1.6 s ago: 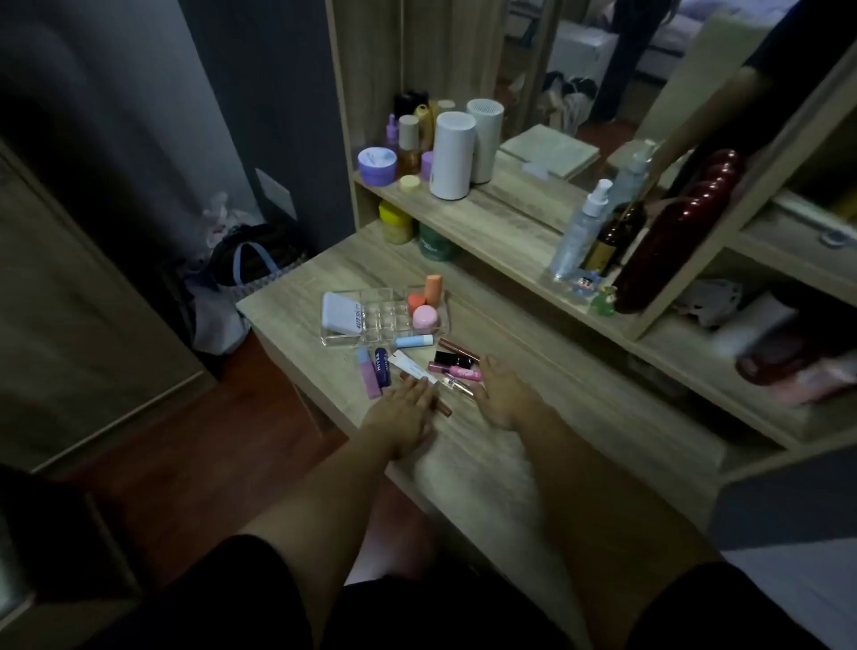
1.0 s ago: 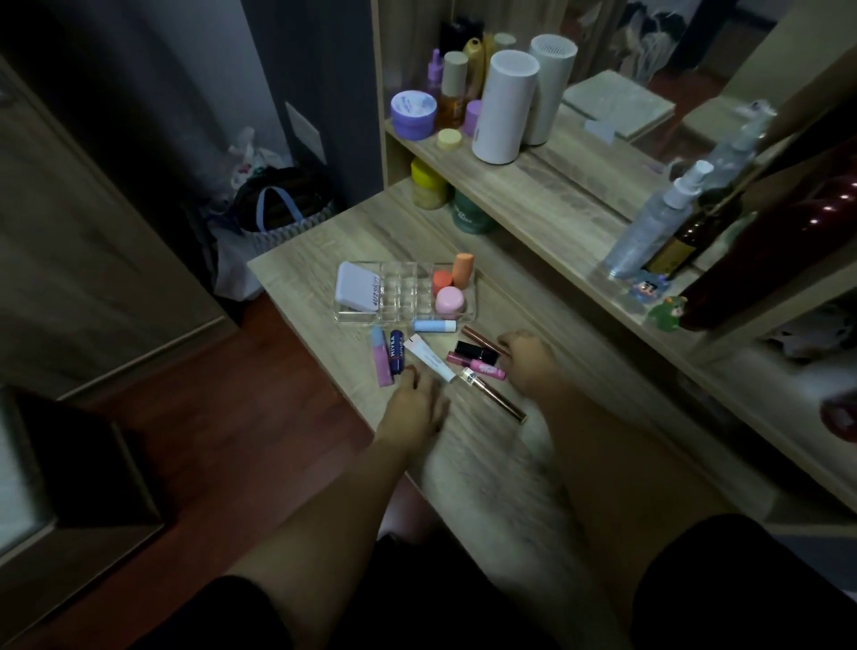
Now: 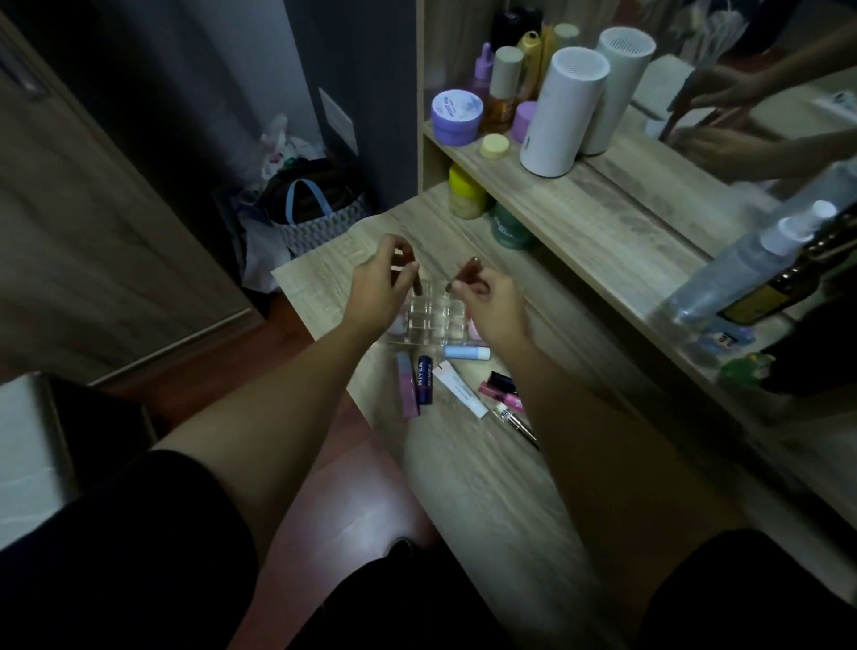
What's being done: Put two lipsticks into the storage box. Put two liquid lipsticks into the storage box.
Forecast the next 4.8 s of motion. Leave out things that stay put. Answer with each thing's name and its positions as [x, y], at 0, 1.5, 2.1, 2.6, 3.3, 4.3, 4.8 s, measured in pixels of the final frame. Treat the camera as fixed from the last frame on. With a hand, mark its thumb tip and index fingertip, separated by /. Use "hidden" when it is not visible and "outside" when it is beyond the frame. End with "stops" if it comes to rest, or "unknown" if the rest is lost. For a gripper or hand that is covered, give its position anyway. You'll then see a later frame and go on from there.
slim brown lipstick: [462, 275] [435, 280] stops
blue and pink liquid lipstick: [406, 383] [406, 383] [405, 388] [403, 392] [385, 348] [411, 293] [420, 302]
gold liquid lipstick with clear end: [517, 425] [517, 425] [517, 425] [516, 433] [479, 359] [468, 280] [456, 285]
left hand: [411, 261]/[404, 254] [425, 275]/[406, 228] [438, 409]/[433, 373] [417, 447]/[407, 420] [401, 380]/[385, 336] [411, 300]/[414, 287] [409, 309]/[409, 298]
right hand: [458, 285]/[460, 276] [467, 297]/[476, 271] [511, 416]/[510, 392] [523, 450]/[525, 426] [475, 362]/[477, 335] [470, 291]/[471, 278] [457, 291]/[460, 280]

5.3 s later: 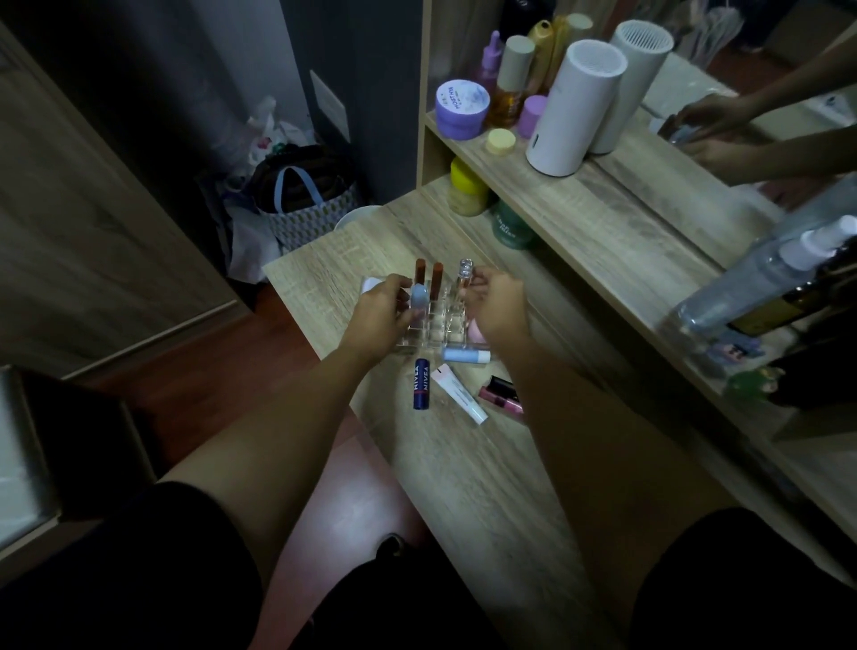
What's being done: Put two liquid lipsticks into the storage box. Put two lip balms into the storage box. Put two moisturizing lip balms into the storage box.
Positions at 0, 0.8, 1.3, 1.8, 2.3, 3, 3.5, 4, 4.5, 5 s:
white lip balm squeeze tube: [459, 394] [457, 391] [456, 402] [446, 396] [438, 331] [437, 298] stops
pink lip gloss tube: [502, 402] [502, 402] [498, 410] [499, 409] [494, 356] [475, 296] [466, 306] [460, 301] stops
light blue lip balm stick: [466, 355] [466, 355] [466, 355] [466, 355] [466, 355] [466, 355] [466, 355] [466, 355] [453, 357] [454, 376]
left hand: [411, 310]/[406, 284] [478, 437]/[477, 418] [471, 436]/[463, 413] [447, 416]/[450, 408] [447, 344]/[439, 322] [441, 283]/[443, 274] [444, 295]/[442, 286] [429, 303]/[430, 285] [418, 412]/[420, 398] [423, 403]/[411, 379]
right hand: [469, 293]/[472, 273] [531, 421]/[531, 408] [507, 434]/[513, 427] [499, 433]/[499, 414] [495, 361]/[497, 343] [475, 305]/[481, 285] [469, 318]/[471, 299] [473, 326]/[475, 299] [468, 374]/[464, 346] [458, 384]/[465, 367]

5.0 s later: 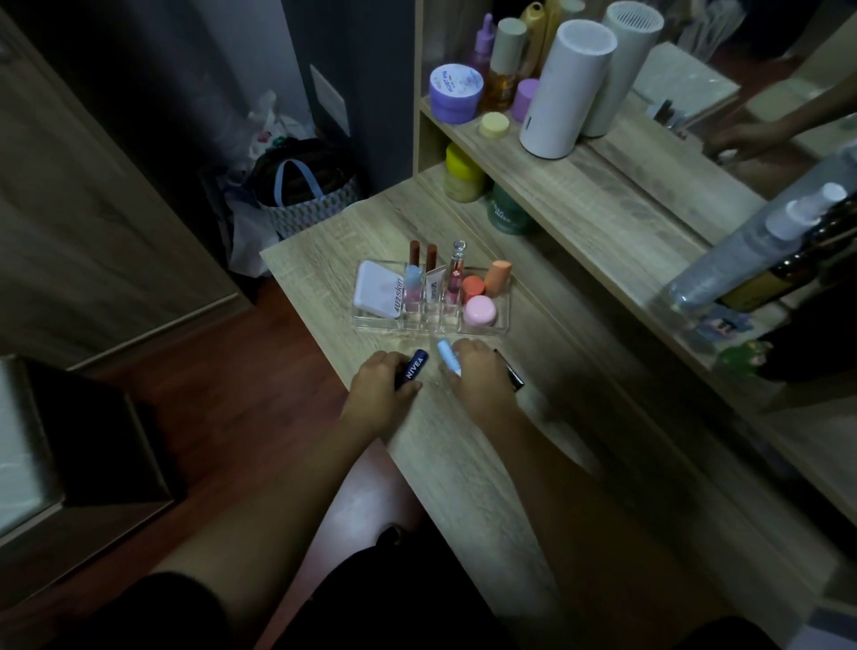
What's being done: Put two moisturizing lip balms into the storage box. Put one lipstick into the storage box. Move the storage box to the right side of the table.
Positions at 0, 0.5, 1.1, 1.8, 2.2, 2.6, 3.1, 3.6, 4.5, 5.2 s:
dark blue Nivea lip balm: [414, 367] [405, 334] [407, 297] [410, 307] stops
light blue lip balm stick: [449, 358] [451, 326] [433, 297] [432, 308] [431, 308] [431, 308] [431, 308] [431, 308] [431, 308] [438, 313]
black lipstick: [509, 371] [509, 371] [509, 371] [509, 371] [509, 371] [489, 359] [462, 304] [454, 309] [452, 308] [458, 317]
left hand: [418, 384]/[406, 361] [416, 347]/[409, 337] [417, 308]/[406, 299] [410, 317]/[403, 304] [407, 341]/[401, 335] [435, 398]/[431, 359] [434, 399]/[430, 360] [434, 399]/[430, 360] [395, 341]/[366, 305] [398, 326]/[373, 273]
right hand: [453, 366]/[459, 349] [443, 345]/[456, 329] [425, 313]/[439, 297] [433, 324]/[441, 307] [469, 340]/[482, 326] [481, 356]/[488, 340] [460, 315]/[471, 292] [456, 319]/[460, 299] [457, 350]/[506, 304] [470, 344]/[512, 303]

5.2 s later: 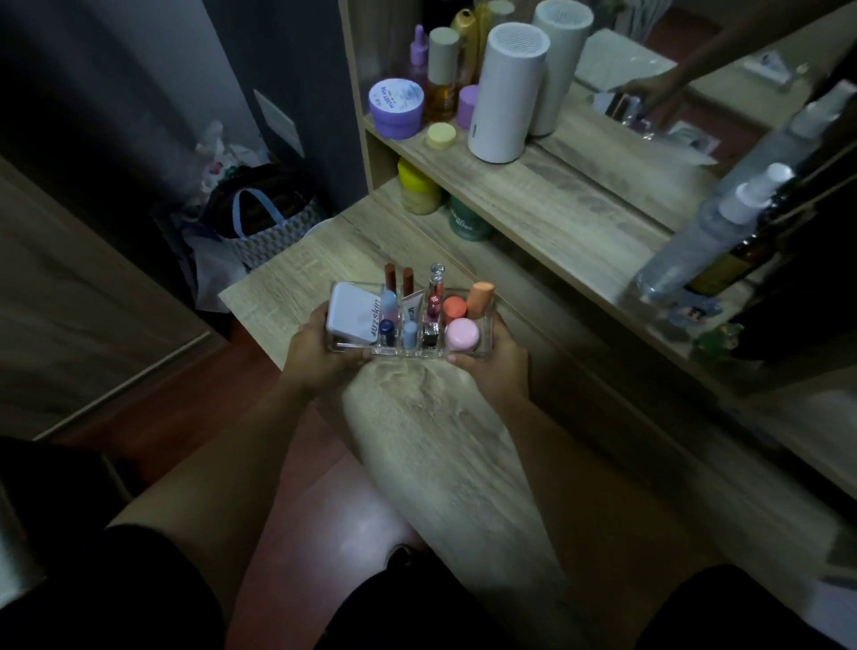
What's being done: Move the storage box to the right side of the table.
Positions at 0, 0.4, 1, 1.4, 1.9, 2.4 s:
slim brown lipstick: [391, 277] [463, 298] [614, 384] [649, 401] stops
slim brown lipstick: [408, 281] [479, 305] [626, 398] [662, 416] stops
blue and pink liquid lipstick: [388, 303] [454, 324] [592, 403] [626, 419] stops
gold liquid lipstick with clear end: [437, 281] [510, 310] [657, 420] [694, 440] [695, 438] [700, 437]
white lip balm squeeze tube: [411, 307] [478, 331] [612, 420] [647, 436] stops
pink lip gloss tube: [434, 307] [501, 335] [636, 438] [672, 458] [674, 455] [679, 454]
dark blue Nivea lip balm: [387, 331] [445, 350] [570, 422] [604, 439] stops
light blue lip balm stick: [410, 334] [468, 359] [590, 442] [623, 457] stops
black lipstick: [431, 334] [489, 362] [608, 455] [643, 475] [648, 473] [653, 478]
clear acrylic storage box: [410, 322] [472, 346] [598, 432] [633, 448] stops
left hand: [371, 352]/[338, 301] [428, 370]/[406, 308] [545, 437]/[554, 374] [576, 448]/[582, 378] [578, 447]/[578, 375] [570, 458]/[569, 400]
right hand: [447, 361]/[483, 312] [501, 396]/[559, 348] [608, 493]/[679, 479] [641, 510]/[705, 504] [652, 516]/[722, 497] [646, 547]/[738, 534]

